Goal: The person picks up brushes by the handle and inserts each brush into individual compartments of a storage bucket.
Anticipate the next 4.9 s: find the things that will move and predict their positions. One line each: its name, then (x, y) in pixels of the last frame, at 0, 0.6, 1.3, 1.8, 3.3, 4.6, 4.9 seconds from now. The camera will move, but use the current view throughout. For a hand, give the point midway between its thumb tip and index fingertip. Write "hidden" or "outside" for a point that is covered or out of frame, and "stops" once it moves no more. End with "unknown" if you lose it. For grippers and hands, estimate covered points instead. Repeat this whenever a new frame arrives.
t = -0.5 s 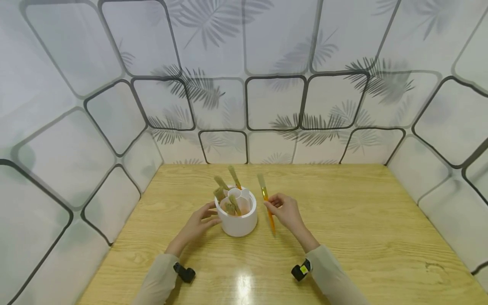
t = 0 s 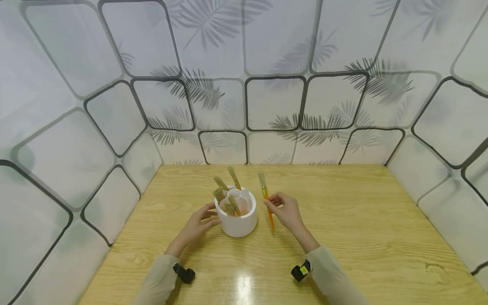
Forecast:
orange-handled paintbrush: (267, 202) (267, 198) (266, 194) (267, 193) (263, 186) (257, 184) (257, 184)
right hand: (265, 201) (266, 199) (265, 196) (265, 194) (261, 188) (256, 187) (255, 187)

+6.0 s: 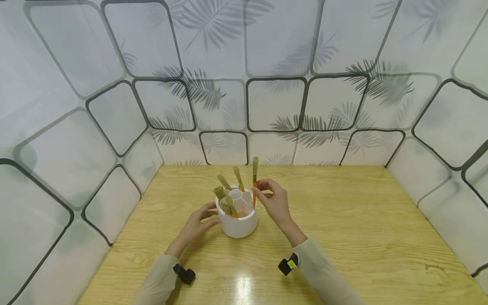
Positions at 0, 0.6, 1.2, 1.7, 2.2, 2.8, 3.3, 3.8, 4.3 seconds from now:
orange-handled paintbrush: (255, 184) (253, 185) (252, 187) (252, 189) (251, 190) (250, 192) (248, 193) (248, 195) (249, 198)
right hand: (254, 187) (252, 187) (252, 189) (251, 190) (250, 192) (249, 194) (248, 195) (248, 196) (252, 194)

